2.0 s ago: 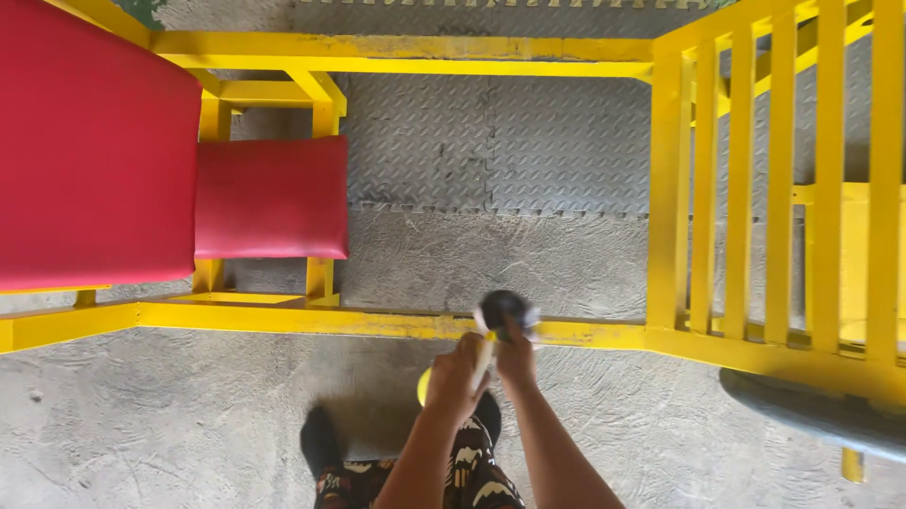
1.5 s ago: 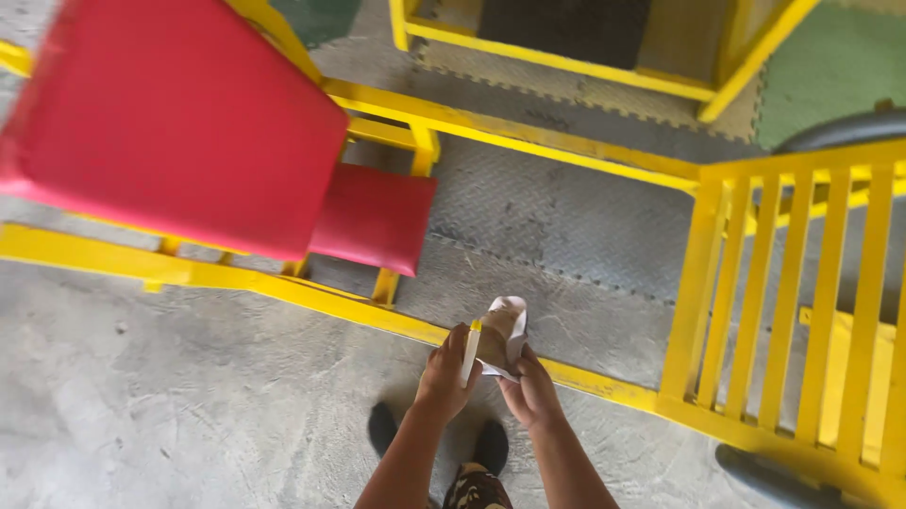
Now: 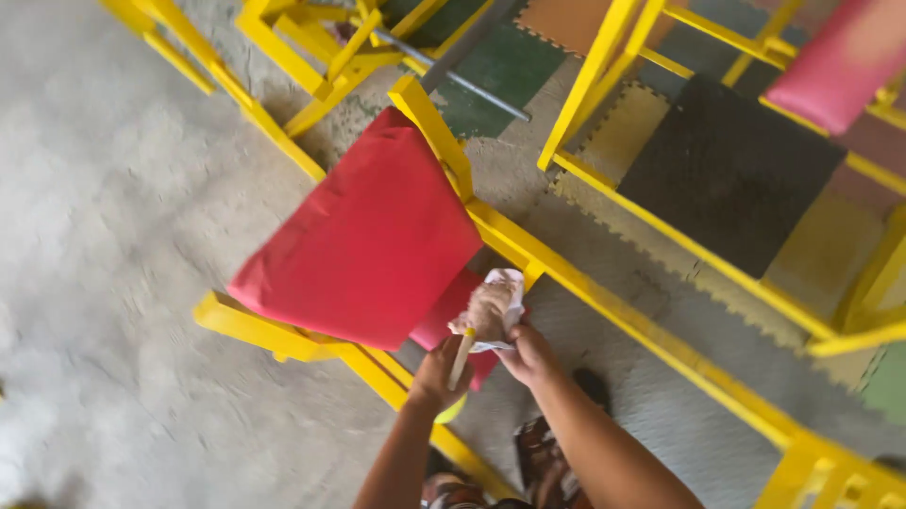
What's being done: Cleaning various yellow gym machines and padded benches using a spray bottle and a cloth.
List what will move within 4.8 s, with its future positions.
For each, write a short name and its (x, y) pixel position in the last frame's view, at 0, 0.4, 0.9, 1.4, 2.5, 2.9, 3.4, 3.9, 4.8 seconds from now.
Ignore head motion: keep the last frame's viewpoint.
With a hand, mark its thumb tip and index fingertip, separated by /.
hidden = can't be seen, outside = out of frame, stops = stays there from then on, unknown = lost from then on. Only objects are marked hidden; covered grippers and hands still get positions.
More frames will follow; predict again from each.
yellow spray bottle with white trigger head: (456, 379) (531, 345) (516, 328) (495, 308) (506, 301) (544, 324) (560, 358) (602, 393) (710, 424)
black and white cleaning cloth: (491, 308) (536, 260) (562, 270) (492, 238) (549, 266) (575, 290) (665, 357) (667, 374) (731, 454)
left hand: (467, 368)/(466, 347) (541, 336)/(527, 312) (530, 318)/(514, 300) (497, 291)/(487, 284) (518, 298)/(504, 282) (558, 325)/(549, 301) (583, 360)/(576, 330) (624, 406)/(629, 376) (726, 435)/(728, 405)
right hand: (506, 336)/(498, 306) (564, 278)/(541, 263) (572, 280)/(557, 266) (489, 260)/(471, 247) (562, 291)/(540, 276) (573, 312)/(556, 293) (656, 384)/(644, 353) (658, 408)/(649, 373) (740, 448)/(728, 437)

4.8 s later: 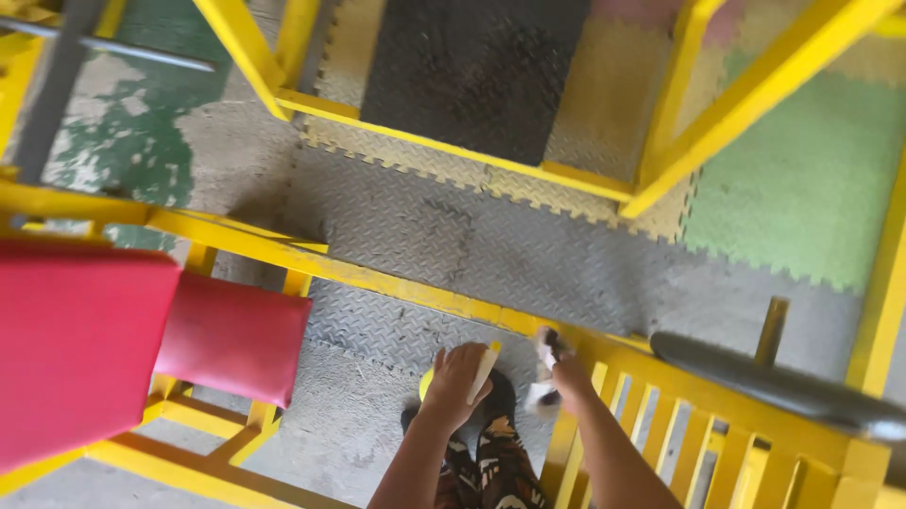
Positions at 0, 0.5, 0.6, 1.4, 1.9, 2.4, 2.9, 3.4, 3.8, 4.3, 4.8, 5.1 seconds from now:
yellow spray bottle with white trigger head: (467, 379) (407, 389) (369, 395) outside outside (20, 196) (24, 180) (94, 200) (131, 206) (155, 219) (127, 235) (63, 237)
black and white cleaning cloth: (546, 365) (439, 312) (401, 315) (64, 323) (49, 191) outside (20, 122) (101, 154) (138, 174) (156, 185) (176, 219) (87, 193)
left hand: (487, 383)/(485, 350) (405, 363)/(385, 336) (354, 356)/(337, 335) outside outside (10, 172)/outside (24, 160)/outside (93, 185)/(73, 183) (137, 196)/(109, 189) (158, 212)/(134, 208) (128, 226)/(103, 227) (63, 226)/(42, 226)
right hand: (552, 358)/(545, 346) (439, 332)/(431, 312) (406, 342)/(392, 315) (75, 372)/(72, 338) (64, 181)/(66, 185) outside (32, 128)/(47, 130) (129, 152)/(105, 149) (168, 185)/(160, 185) (181, 192)/(173, 195) (170, 223)/(177, 227) (95, 197)/(92, 206)

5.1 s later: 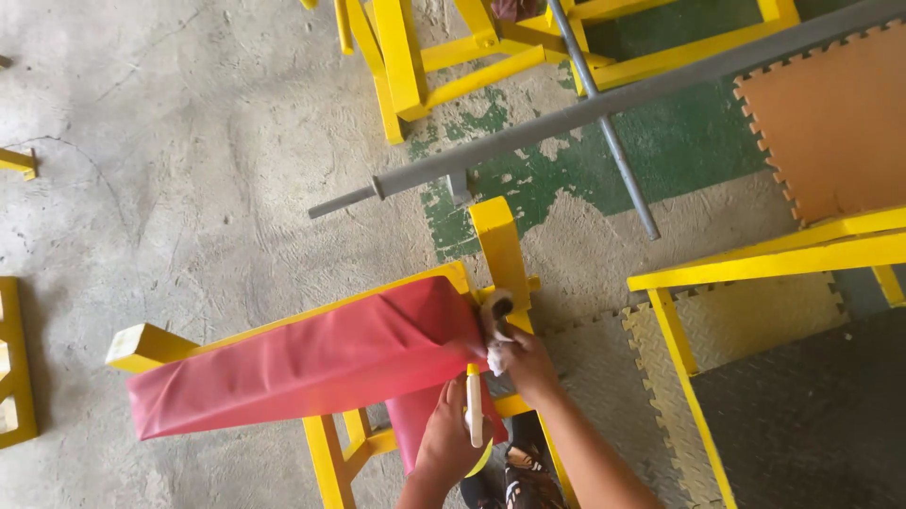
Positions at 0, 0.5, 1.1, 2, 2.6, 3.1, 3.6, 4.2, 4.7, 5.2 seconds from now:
yellow spray bottle with white trigger head: (476, 427) (469, 427) outside outside (399, 495) (405, 499) (398, 506) outside outside outside
black and white cleaning cloth: (497, 325) (495, 280) (503, 387) (487, 409) (480, 373) (468, 400) (452, 410) (401, 419) (513, 370) (481, 438)
left hand: (485, 421)/(465, 377) (479, 421)/(454, 378) outside/(422, 471) outside/(380, 496) (404, 494)/(390, 462) (412, 498)/(398, 467) (404, 503)/(391, 473) outside/(381, 488) outside/(426, 475) outside/(456, 494)
right hand: (500, 339)/(488, 338) (498, 307)/(492, 298) (513, 416)/(501, 375) (484, 417)/(487, 399) (472, 371)/(461, 353) (467, 433)/(448, 418) (443, 438)/(440, 416) (407, 442)/(396, 429) (518, 399)/(513, 377) (498, 442)/(490, 435)

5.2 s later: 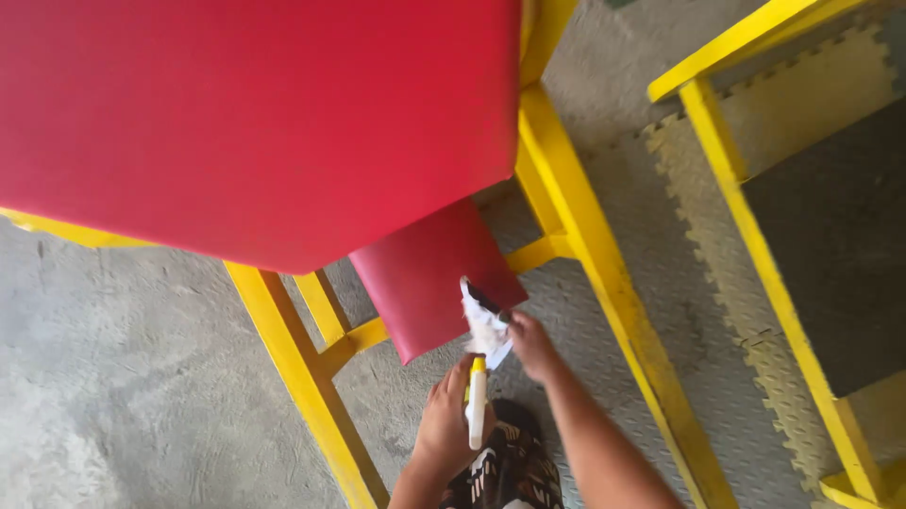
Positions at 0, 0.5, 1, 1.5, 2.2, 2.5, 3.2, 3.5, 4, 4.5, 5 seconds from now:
yellow spray bottle with white trigger head: (476, 407) outside outside outside hidden hidden hidden hidden hidden hidden hidden
black and white cleaning cloth: (486, 322) (602, 423) outside outside hidden hidden hidden hidden hidden hidden hidden
left hand: (486, 405)/(472, 353) outside/(542, 488) outside outside unknown
right hand: (507, 322)/(496, 317) (654, 448)/(623, 409) outside outside unknown

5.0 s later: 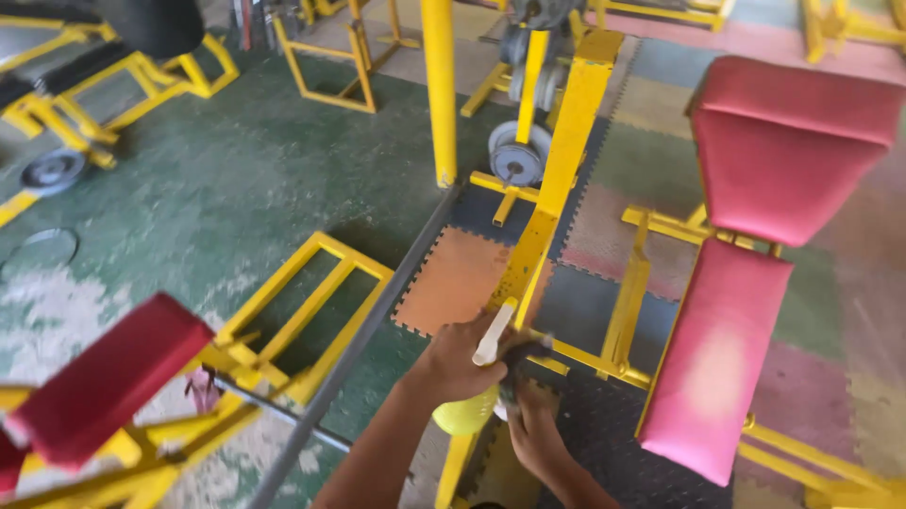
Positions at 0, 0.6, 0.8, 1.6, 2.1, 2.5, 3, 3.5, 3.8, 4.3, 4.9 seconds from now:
yellow spray bottle with white trigger head: (476, 382) (434, 372) (424, 359) (428, 482) (440, 504) (450, 456) (395, 437) (368, 436) (366, 438) (396, 504) outside
black and white cleaning cloth: (518, 370) (553, 250) (504, 333) (521, 350) (516, 307) (496, 279) (527, 320) (512, 348) (486, 424) (494, 421) (496, 423)
left hand: (500, 363)/(504, 330) (455, 373)/(468, 341) (446, 362)/(466, 322) (444, 473)/(452, 432) (455, 492)/(450, 444) (470, 442)/(463, 390) (415, 436)/(424, 390) (386, 437)/(405, 395) (380, 443)/(399, 398) (416, 501)/(434, 459) outside/(465, 503)
right hand: (513, 404)/(507, 387) (535, 297)/(541, 290) (493, 372)/(508, 338) (500, 394)/(497, 377) (510, 363)/(512, 316) (517, 313)/(494, 280) (463, 353)/(484, 336) (461, 386)/(484, 382) (481, 471)/(488, 454) (506, 467)/(484, 440) (500, 457)/(489, 431)

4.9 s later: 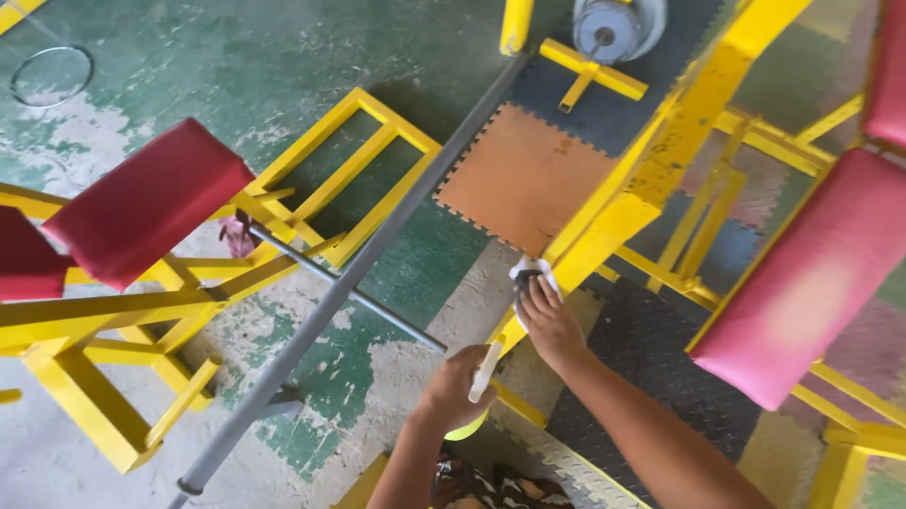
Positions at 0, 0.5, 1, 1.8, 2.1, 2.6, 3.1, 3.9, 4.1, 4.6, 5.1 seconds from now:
yellow spray bottle with white trigger head: (474, 396) (470, 367) (457, 351) (448, 358) (449, 370) (464, 378) (465, 382) (457, 377) (462, 378) (480, 356) (509, 344)
black and white cleaning cloth: (532, 286) (529, 303) (523, 303) (484, 366) (482, 353) (520, 328) (502, 346) (479, 383) (495, 376) (543, 301) (696, 202)
left hand: (493, 391)/(494, 351) (480, 370)/(484, 335) (465, 357)/(470, 327) (456, 363)/(460, 339) (464, 373)/(469, 353) (477, 385)/(483, 358) (477, 391)/(486, 355) (473, 382)/(479, 351) (476, 385)/(483, 353) (499, 368)/(511, 322) (543, 332)/(565, 282)
right hand: (531, 317)/(524, 292) (510, 335)/(514, 315) (506, 333)/(515, 318) (468, 386)/(473, 370) (471, 381)/(469, 368) (534, 352)/(522, 328) (504, 351)/(489, 349) (491, 367)/(480, 363) (508, 361)/(498, 355) (570, 287)/(561, 275) (686, 241)/(670, 209)

